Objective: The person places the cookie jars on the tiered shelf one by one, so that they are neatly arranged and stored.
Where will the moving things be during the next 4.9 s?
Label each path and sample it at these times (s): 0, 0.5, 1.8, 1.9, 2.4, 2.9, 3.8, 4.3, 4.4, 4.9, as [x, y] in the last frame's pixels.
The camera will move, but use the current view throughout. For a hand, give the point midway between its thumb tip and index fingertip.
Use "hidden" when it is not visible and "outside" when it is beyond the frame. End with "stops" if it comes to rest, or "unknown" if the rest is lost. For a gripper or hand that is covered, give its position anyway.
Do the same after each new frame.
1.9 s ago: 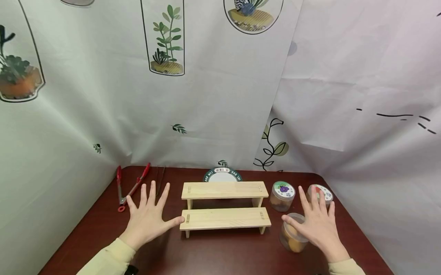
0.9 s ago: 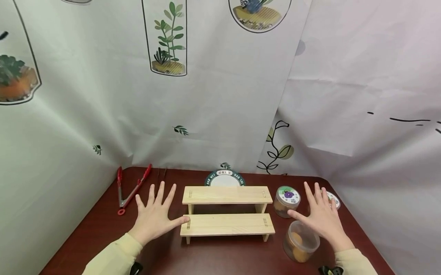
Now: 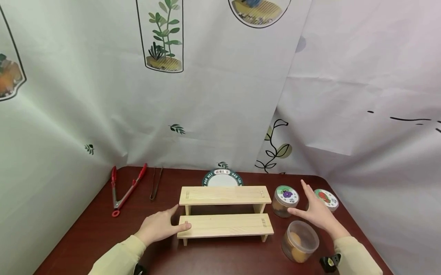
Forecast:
cookie jar with purple grape lid: [285, 201] [285, 201] [286, 202] [288, 202] [291, 199] [295, 194] [279, 189] [259, 185] [255, 184] [241, 183]
left hand: [178, 218] [184, 226] stops
right hand: [295, 196] [294, 194] [291, 200] [292, 200] [297, 196] [301, 191] [285, 183] [263, 180] [259, 180] [243, 178]

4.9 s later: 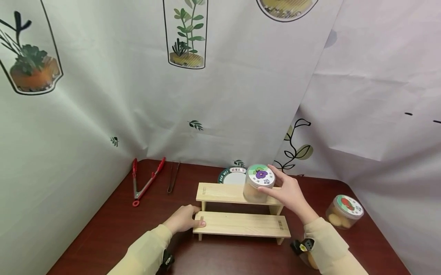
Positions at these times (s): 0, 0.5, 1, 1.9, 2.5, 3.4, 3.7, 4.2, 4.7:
cookie jar with purple grape lid: [259, 183] [243, 182] [223, 182] [219, 182] stops
right hand: [262, 178] [244, 176] [224, 177] [222, 177] [241, 177] [267, 179] [278, 181] [295, 186] [313, 190]

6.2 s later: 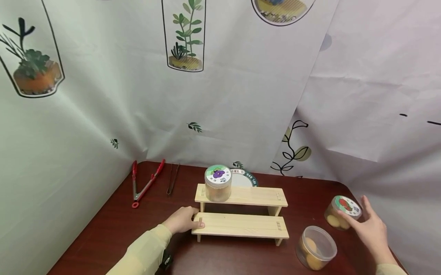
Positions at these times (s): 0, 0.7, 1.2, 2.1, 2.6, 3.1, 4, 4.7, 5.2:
cookie jar with red fruit lid: [342, 212] [342, 212] [342, 212] [342, 211] [342, 211] [336, 204] [318, 192] [297, 189] [282, 186]
right hand: [356, 206] [358, 210] [357, 209] [353, 210] [354, 209] [349, 202] [329, 189] [305, 184] [289, 182]

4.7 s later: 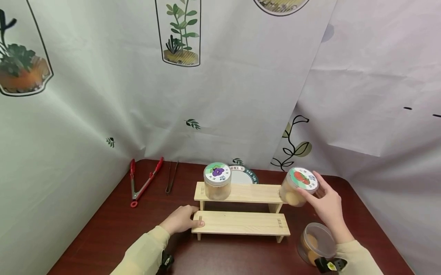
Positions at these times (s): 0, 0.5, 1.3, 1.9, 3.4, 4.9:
cookie jar with red fruit lid: [298, 187] [284, 184] [267, 182] stops
right hand: [307, 181] [290, 179] [272, 176] [274, 177] [313, 209] [327, 243]

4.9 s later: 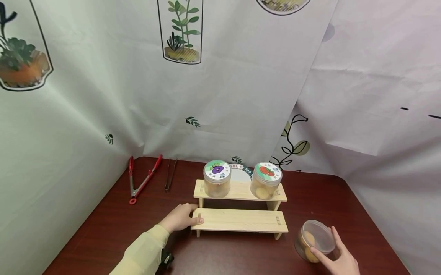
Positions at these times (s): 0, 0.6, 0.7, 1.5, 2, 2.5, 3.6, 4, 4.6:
cookie jar with clear lid: [314, 241] [314, 241] [314, 241] [310, 231] [290, 224] [268, 220] [230, 213] [224, 214] [224, 214]
right hand: [324, 240] [321, 240] [320, 240] [317, 230] [296, 222] [272, 217] [229, 210] stops

